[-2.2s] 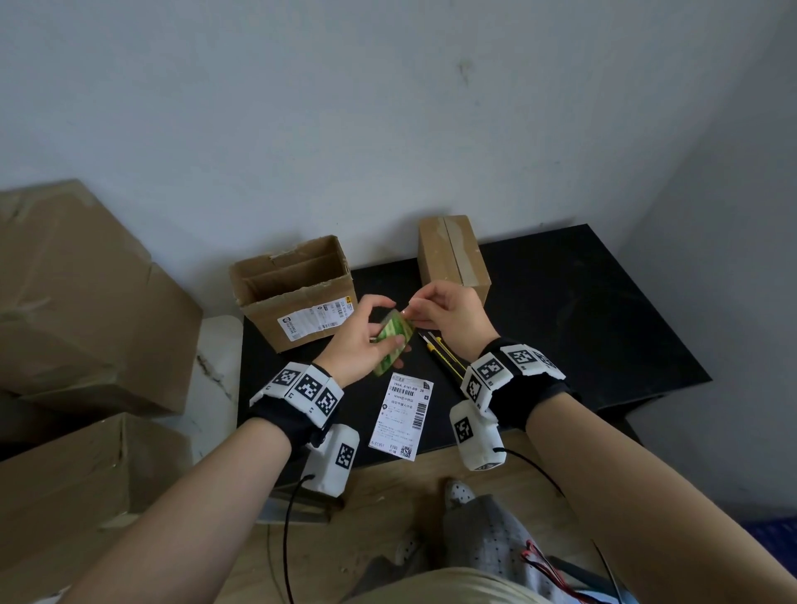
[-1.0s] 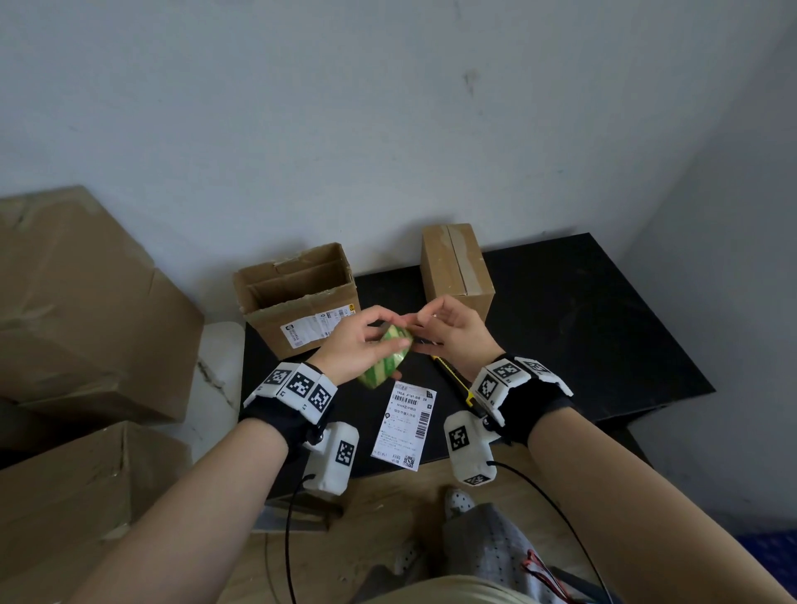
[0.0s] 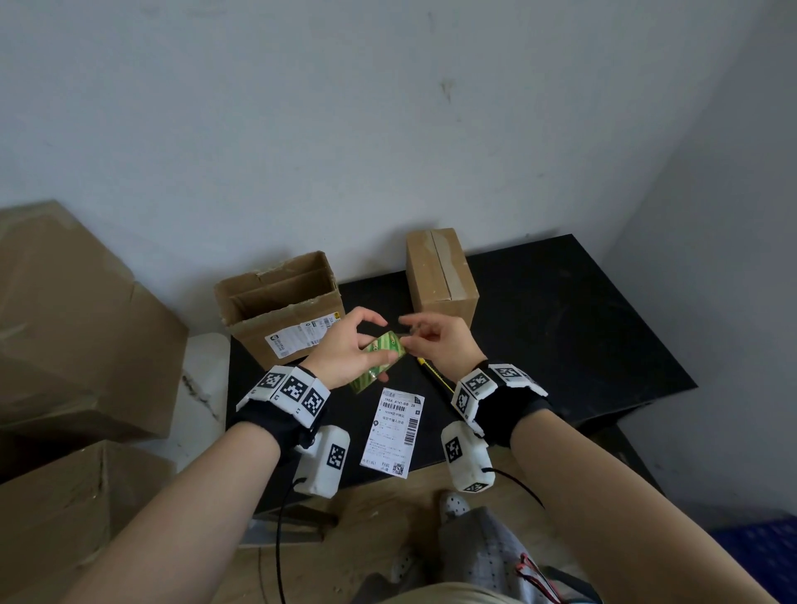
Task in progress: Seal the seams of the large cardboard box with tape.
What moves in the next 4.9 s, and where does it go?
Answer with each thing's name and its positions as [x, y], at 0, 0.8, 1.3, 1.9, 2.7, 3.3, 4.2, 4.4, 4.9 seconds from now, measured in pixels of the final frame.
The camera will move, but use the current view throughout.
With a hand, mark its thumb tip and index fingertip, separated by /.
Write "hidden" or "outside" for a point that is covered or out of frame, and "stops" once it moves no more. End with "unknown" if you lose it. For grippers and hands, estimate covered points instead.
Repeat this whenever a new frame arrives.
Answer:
green-printed tape roll: [376, 361] [374, 358] [395, 342] [390, 330] [391, 329] [393, 331] [400, 337] [395, 336] [381, 341]
left hand: [396, 355]/[389, 325] [407, 336]/[404, 325] [417, 330]/[424, 315] [411, 316]/[419, 310] [417, 298]/[416, 305] [420, 298]/[416, 311] [424, 301]/[420, 314] [410, 307]/[415, 309] [398, 319]/[401, 314]
right hand: [403, 340]/[398, 319] [443, 321]/[438, 322] [471, 302]/[466, 307] [484, 289]/[479, 297] [491, 285]/[491, 290] [483, 288]/[485, 297] [466, 282]/[458, 261] [438, 313]/[418, 286] [446, 322]/[418, 291]

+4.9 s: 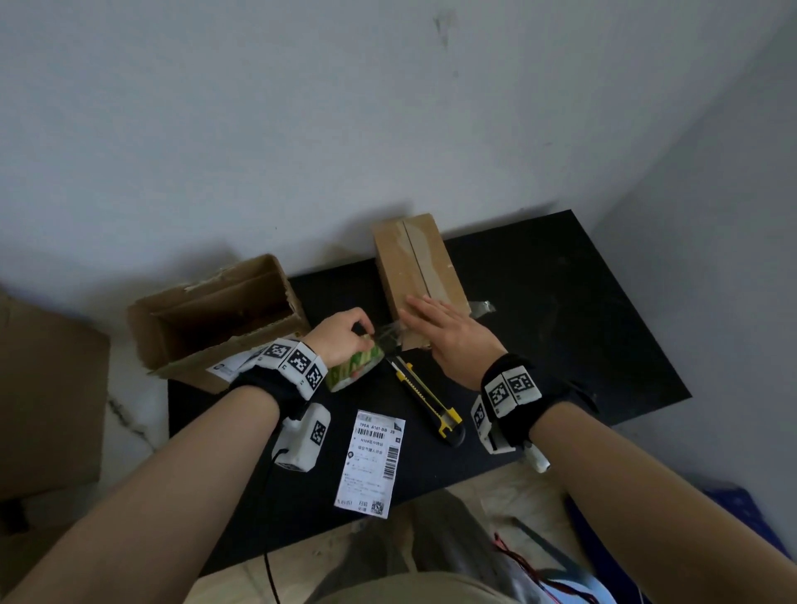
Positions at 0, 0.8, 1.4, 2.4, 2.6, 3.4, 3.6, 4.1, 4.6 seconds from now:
green-printed tape roll: [354, 366] [356, 356] [363, 376] [367, 383] [369, 381] [374, 371] [381, 370] [382, 378] [367, 388]
yellow and black utility knife: [426, 397] [413, 384] [422, 386] [409, 355] [409, 354] [419, 401] [416, 402] [436, 415] [436, 415]
left hand: [374, 339]/[378, 330] [379, 334]/[380, 326] [378, 338]/[380, 329] [384, 322]/[384, 328] [384, 324]/[384, 330] [379, 331]/[379, 333] [380, 333]/[379, 333] [380, 336]/[380, 335] [364, 368]/[365, 356]
right hand: [433, 343]/[399, 305] [421, 384]/[417, 371] [423, 409]/[435, 377] [422, 381]/[415, 357] [426, 386]/[420, 353] [427, 406]/[421, 388] [430, 404]/[421, 387] [446, 354]/[415, 301] [462, 346]/[424, 302]

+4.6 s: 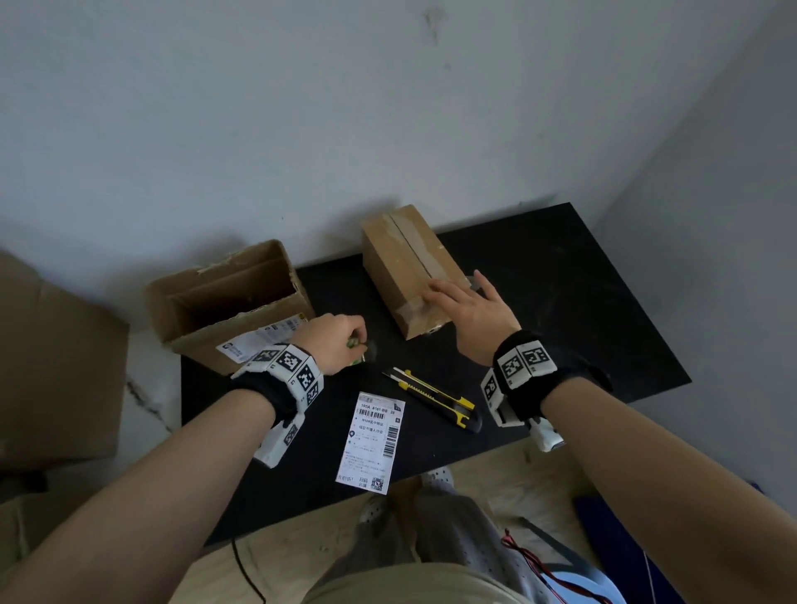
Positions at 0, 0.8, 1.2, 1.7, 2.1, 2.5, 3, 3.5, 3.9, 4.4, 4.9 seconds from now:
green-printed tape roll: [360, 349] [359, 355] [365, 364] [386, 363] stops
left hand: [364, 347]/[365, 336] [380, 362]/[384, 352] [391, 377]/[392, 375] [386, 312]/[390, 305] [409, 307]/[399, 288] [422, 304]/[391, 284] [375, 305]/[375, 285] [383, 313]/[381, 287] [386, 302]/[390, 281] [389, 296]/[390, 285] [393, 300]/[393, 284]
right hand: [458, 326]/[421, 284] [443, 331]/[409, 289] [446, 335]/[413, 290] [434, 333]/[407, 286] [479, 306]/[468, 256] [469, 319]/[463, 269] [472, 294]/[455, 270] [463, 301]/[446, 276] [456, 284]/[441, 267] [440, 283]/[436, 274] [442, 292]/[444, 282]

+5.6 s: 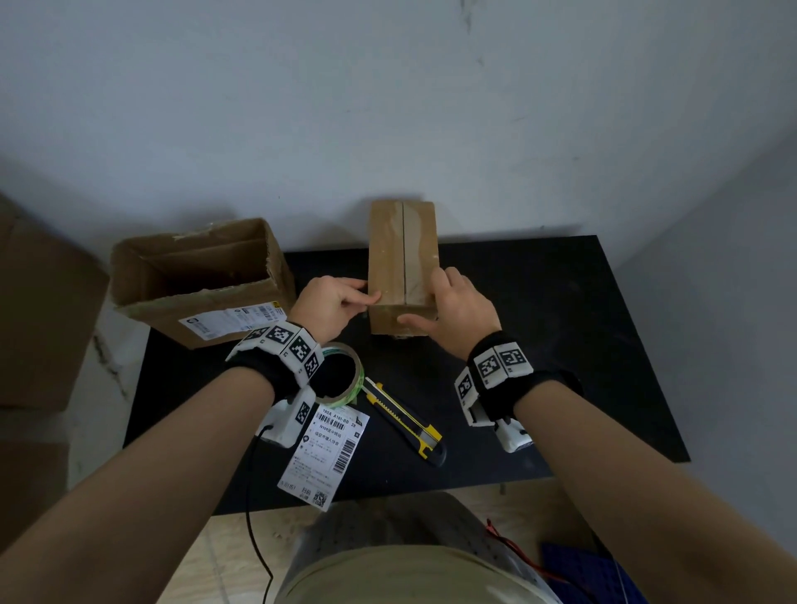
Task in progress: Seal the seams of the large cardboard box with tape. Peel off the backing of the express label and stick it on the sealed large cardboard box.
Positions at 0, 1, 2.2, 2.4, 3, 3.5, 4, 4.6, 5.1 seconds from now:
closed cardboard box: [403, 265] [405, 267] [406, 267] [414, 266] [418, 274] [418, 282] [422, 284] [421, 276] [421, 276]
left hand: [365, 306]/[378, 294] [389, 293]/[374, 304] [369, 290]/[371, 295] [374, 292]/[373, 303] [376, 311]/[378, 299] [385, 318]/[378, 292] [395, 333]/[395, 308] [312, 452]/[319, 438] [287, 510]/[310, 463]
right hand: [405, 315]/[430, 286] [440, 314]/[445, 288] [426, 294]/[420, 265] [442, 292]/[440, 264] [451, 290]/[453, 280] [463, 311]/[458, 285] [467, 310]/[462, 307] [362, 452]/[360, 435] [344, 521]/[322, 478]

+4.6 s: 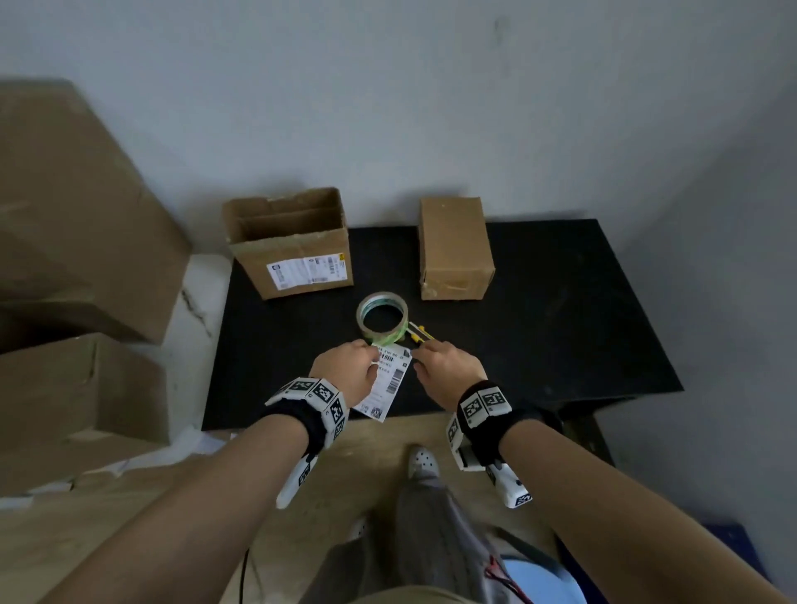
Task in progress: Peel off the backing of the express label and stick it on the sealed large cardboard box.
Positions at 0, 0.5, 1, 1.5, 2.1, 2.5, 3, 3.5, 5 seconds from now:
white express label: [385, 380] [378, 374] [383, 377] [416, 327] [437, 272] [442, 262] [440, 268] [456, 247] [471, 228]
white label backing paper: hidden hidden hidden hidden hidden hidden hidden [439, 247] [421, 292]
left hand: [377, 360]/[379, 354] [350, 419]/[366, 384] [361, 414]/[364, 403] [396, 305]/[394, 299] [460, 220]/[455, 226] [452, 217]/[455, 219] [452, 228]/[457, 231] [417, 238]/[422, 240] [439, 212]/[445, 242]
right hand: [416, 362]/[412, 354] [394, 434]/[375, 399] [388, 401]/[382, 397] [424, 301]/[423, 304] [447, 233]/[439, 235] [453, 226]/[439, 225] [456, 232]/[447, 231] [480, 239]/[472, 240] [498, 235]/[493, 232]

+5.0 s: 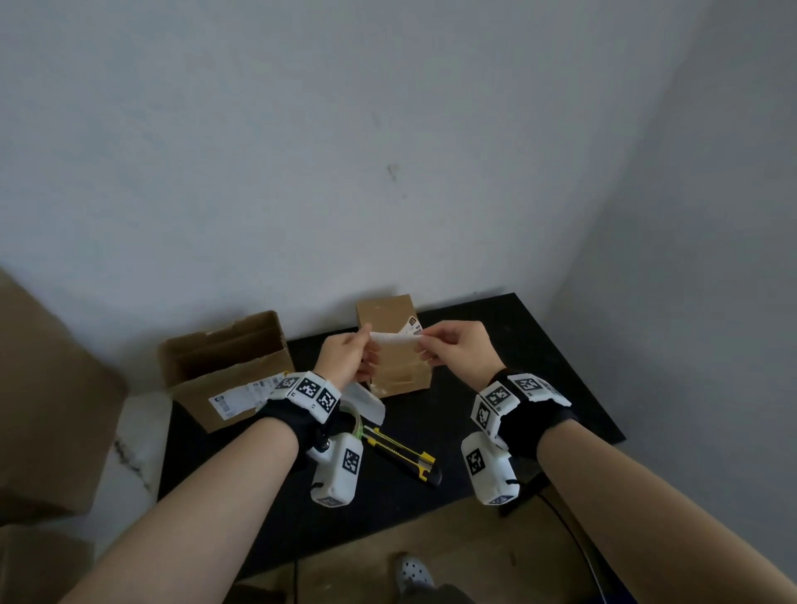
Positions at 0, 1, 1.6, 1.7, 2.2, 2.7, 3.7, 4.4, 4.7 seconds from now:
white express label: [397, 336] [392, 315] [392, 326] stops
white label backing paper: [365, 402] [375, 397] [377, 400] [377, 401] [375, 401] [342, 375] [367, 392] stops
left hand: [368, 326]/[378, 350] [384, 345]/[371, 336] [385, 352]/[367, 342] [386, 354]/[367, 343] [376, 353]/[366, 345] [386, 381]/[384, 350] [391, 339]/[375, 306] stops
right hand: [422, 339]/[417, 336] [409, 340]/[413, 336] [408, 346]/[418, 336] [410, 346]/[418, 337] [412, 340]/[414, 332] [400, 373]/[399, 343] [394, 321]/[395, 302] [389, 321]/[388, 300] [397, 316]/[398, 294]

